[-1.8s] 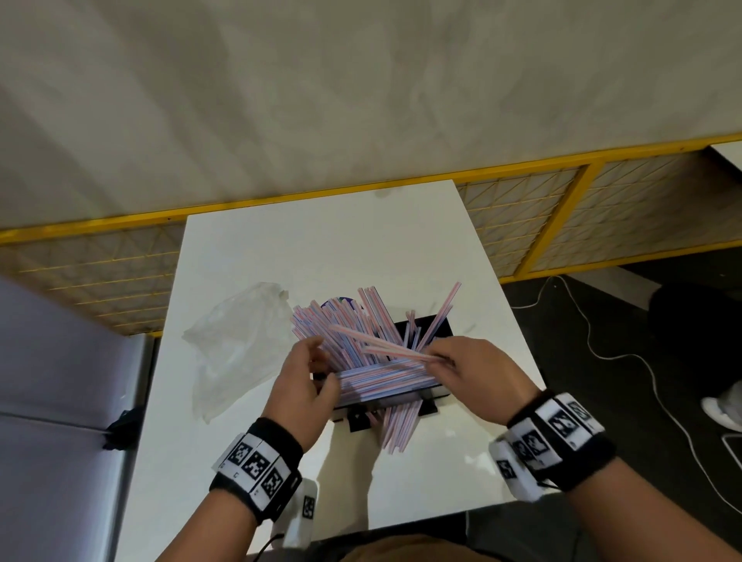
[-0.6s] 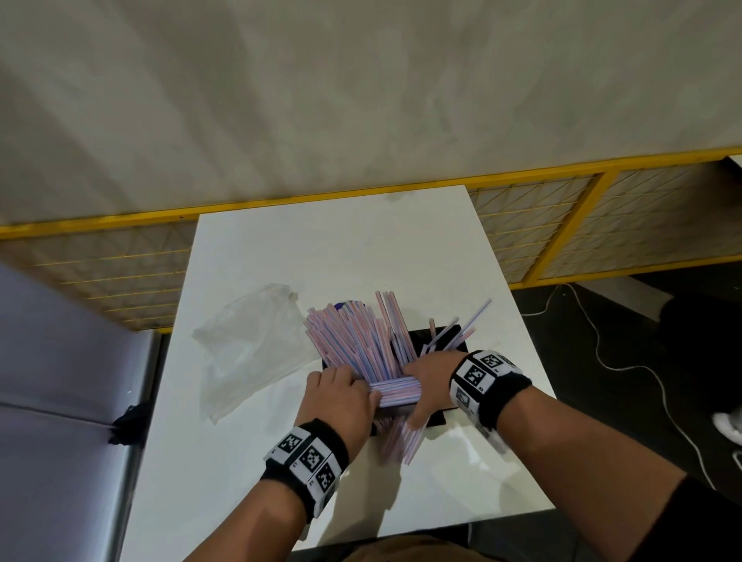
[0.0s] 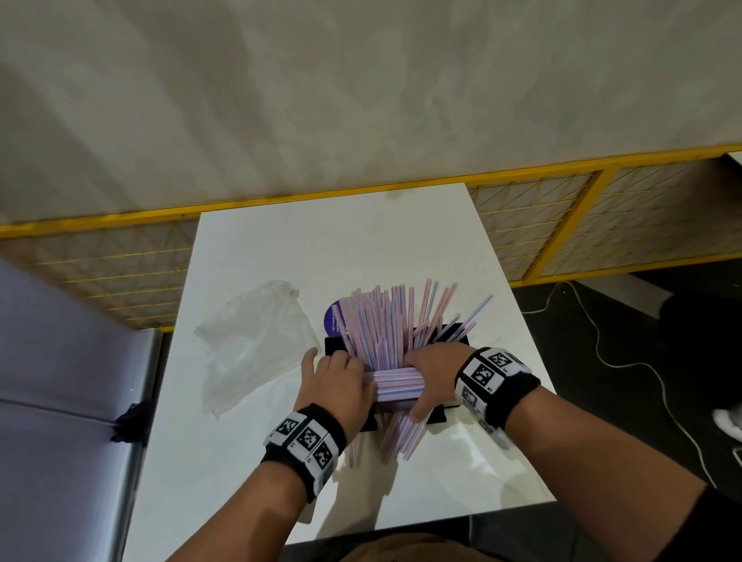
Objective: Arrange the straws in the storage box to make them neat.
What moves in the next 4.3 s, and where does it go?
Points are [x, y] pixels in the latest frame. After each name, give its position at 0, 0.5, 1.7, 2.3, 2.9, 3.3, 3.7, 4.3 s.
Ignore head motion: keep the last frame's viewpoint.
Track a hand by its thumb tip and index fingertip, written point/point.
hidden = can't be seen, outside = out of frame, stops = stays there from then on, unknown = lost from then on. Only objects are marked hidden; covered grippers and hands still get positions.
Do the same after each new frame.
pile of pink and blue straws: [392, 371] [392, 365] [406, 365] [406, 356] stops
small bunch of striped straws: hidden hidden hidden hidden [417, 423] [427, 425] [441, 438] [464, 452]
left hand: [371, 379]/[362, 375] [380, 390]/[376, 387] [390, 398]/[395, 393] [390, 380]/[391, 383] stops
right hand: [412, 421]/[414, 381] [412, 415]/[406, 379] [427, 413]/[425, 409] [435, 431]/[427, 426] [407, 419]/[417, 432] [414, 414]/[411, 425] [434, 434]/[430, 453] [494, 476]/[506, 494]

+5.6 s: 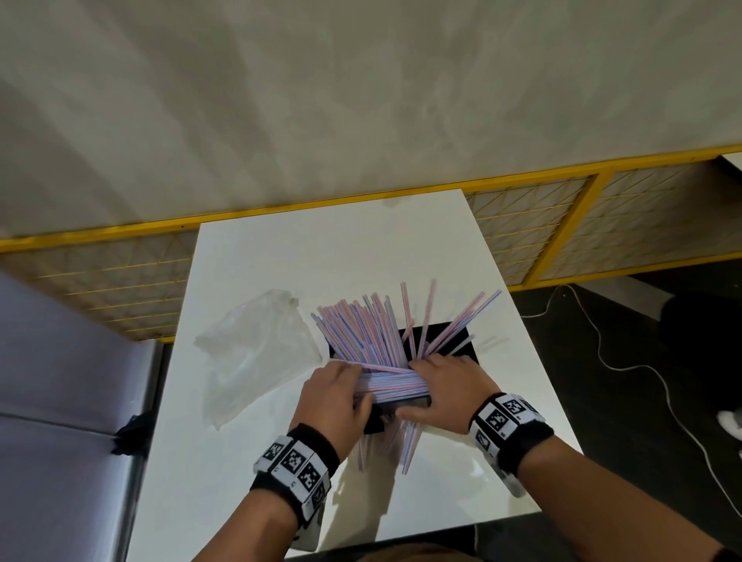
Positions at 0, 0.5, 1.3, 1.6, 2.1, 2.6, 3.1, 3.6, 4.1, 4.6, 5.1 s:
pile of pink and blue straws: [388, 373] [391, 375] [389, 374] [386, 372] [382, 371] [404, 367] stops
few striped straws: hidden hidden [358, 431] [350, 445] [358, 434] [414, 351] hidden hidden hidden hidden hidden
small bunch of striped straws: hidden hidden hidden hidden hidden hidden hidden hidden [408, 421] [415, 440] [430, 449]
left hand: [371, 391]/[364, 365] [372, 385]/[378, 371] [368, 440]/[360, 447] [351, 471]/[350, 483] [328, 468]/[330, 475] [377, 361]/[377, 368] [398, 386]/[396, 355] [397, 388]/[395, 366] stops
right hand: [397, 408]/[409, 366] [396, 409]/[399, 365] [396, 398]/[393, 402] [394, 395]/[392, 400] [412, 381]/[406, 371] [453, 425]/[455, 439] [418, 431]/[417, 437] [404, 431]/[408, 433] [393, 422]/[401, 428] [407, 429]/[400, 435] [421, 437]/[420, 455]

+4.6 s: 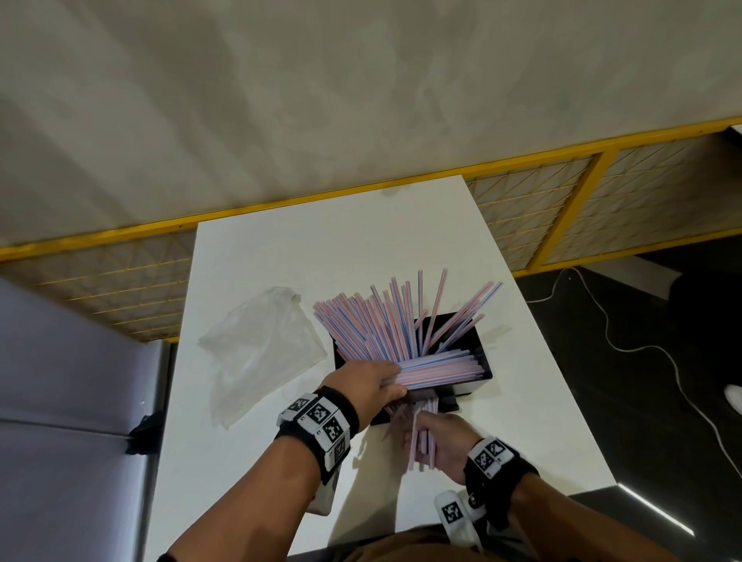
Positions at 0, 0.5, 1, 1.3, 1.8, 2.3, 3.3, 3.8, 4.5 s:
pile of pink and blue straws: [412, 360] [412, 362] [412, 362] [410, 362] [390, 365] [394, 362] [396, 353] [395, 352] [394, 361]
small bunch of striped straws: [424, 433] [439, 442] [462, 441] [454, 401] [388, 358] hidden hidden hidden hidden
left hand: [403, 385]/[398, 364] [403, 384]/[396, 363] [403, 384]/[398, 362] [403, 381]/[397, 356] [360, 368]/[346, 332] [381, 385]/[374, 359] [385, 383]/[380, 383] [383, 386]/[380, 380] [388, 377]/[385, 370]
right hand: [415, 423]/[409, 429] [430, 429]/[429, 448] [500, 479]/[492, 478] [486, 424]/[493, 438] [422, 361]/[414, 347] [409, 388]/[410, 365] [403, 400]/[402, 369] [407, 402]/[407, 373] [403, 401]/[401, 361]

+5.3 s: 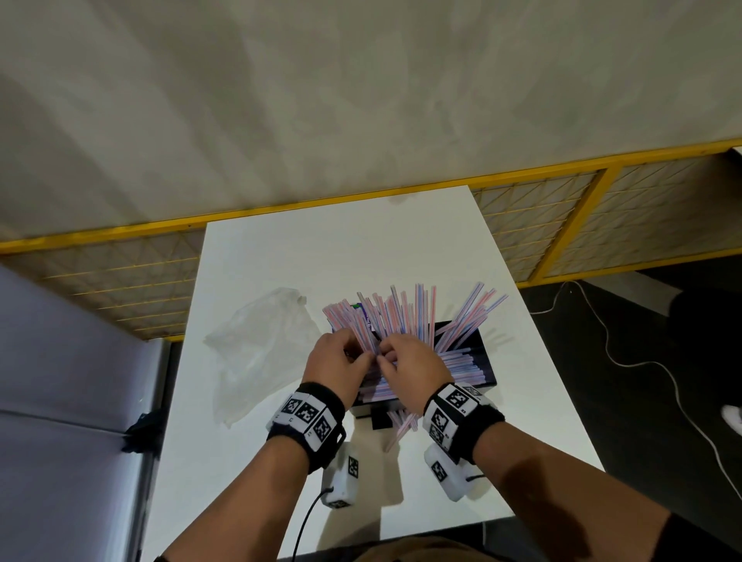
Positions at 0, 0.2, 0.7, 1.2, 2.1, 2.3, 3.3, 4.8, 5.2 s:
pile of pink and blue straws: [397, 342] [397, 342] [397, 342] [400, 356] [397, 361] [400, 368] [401, 351] [401, 350] [413, 353]
left hand: [368, 353]/[359, 358] [374, 351]/[362, 356] [383, 350]/[373, 350] [371, 336]/[365, 339] [390, 346]/[383, 340] [378, 350]/[358, 331] [351, 347]/[349, 337] [372, 334]/[371, 341] [347, 305]/[347, 309]
right hand: [380, 356]/[381, 354] [383, 356]/[380, 354] [391, 352]/[380, 345] [389, 386]/[388, 374] [406, 359]/[399, 354] [417, 371]/[420, 349] [373, 365]/[367, 345] [387, 386]/[384, 363] [389, 381]/[388, 370]

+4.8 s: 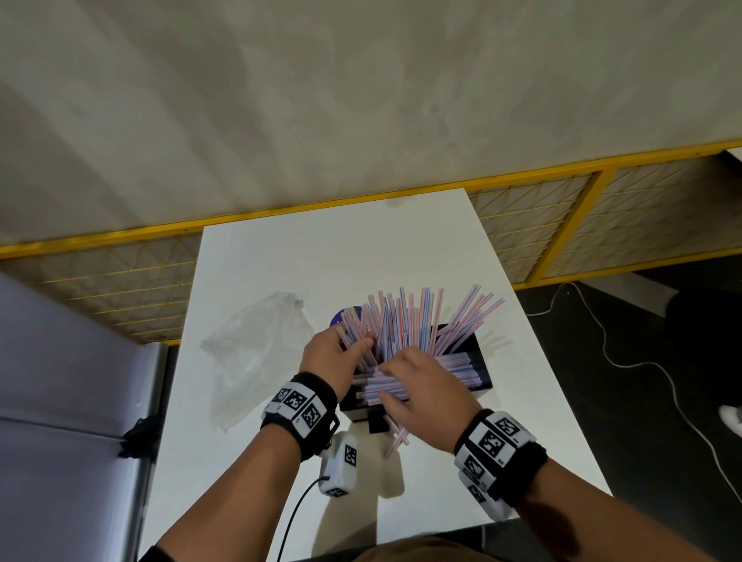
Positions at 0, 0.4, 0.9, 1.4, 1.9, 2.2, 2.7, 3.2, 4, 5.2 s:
pile of pink and blue straws: [397, 353] [409, 357] [389, 367] [394, 369] [394, 364] [399, 360] [398, 357] [397, 358] [396, 366] [406, 353]
left hand: [368, 338]/[367, 345] [343, 310]/[342, 313] [361, 315]/[361, 313] [364, 346]/[355, 338] [345, 348]/[357, 348] [380, 365]/[383, 362] [385, 389]/[386, 388] [388, 388]/[386, 394] [389, 391]/[387, 376] [458, 366]/[456, 345]
right hand: [383, 390]/[380, 367] [385, 385]/[384, 374] [385, 361]/[387, 327] [419, 373]/[419, 348] [423, 370]/[422, 361] [408, 389]/[415, 386] [407, 414]/[405, 372] [411, 416]/[409, 378] [408, 404]/[402, 353] [475, 324]/[478, 317]

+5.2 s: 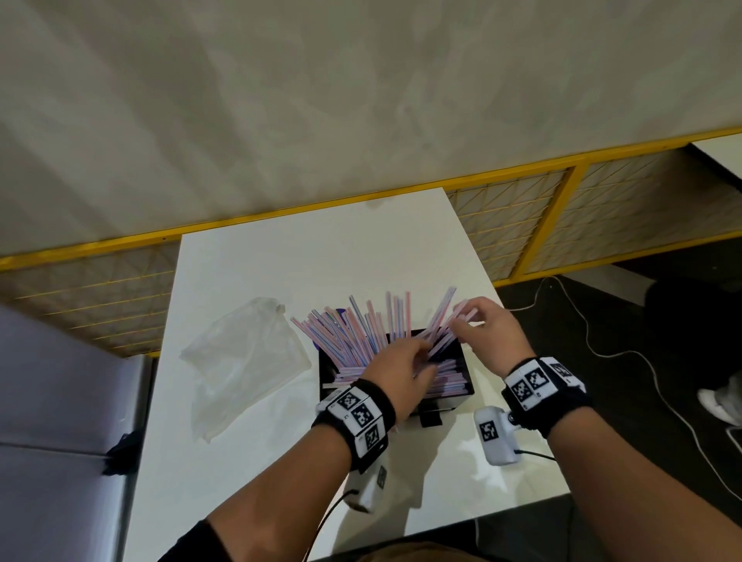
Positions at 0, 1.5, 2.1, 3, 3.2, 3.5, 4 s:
pile of pink and blue straws: [385, 353] [405, 370] [375, 370] [387, 369] [387, 368] [382, 368] [379, 367]
left hand: [436, 363]/[434, 343] [411, 318]/[409, 324] [357, 330]/[356, 333] [358, 351]/[360, 356] [353, 354]/[351, 357] [346, 343]/[343, 356] [362, 361]/[365, 364]
right hand: [452, 321]/[455, 314] [411, 319]/[410, 278] [394, 345]/[378, 330] [459, 292]/[460, 287] [443, 328]/[442, 324] [416, 356]/[414, 345] [387, 405]/[389, 385]

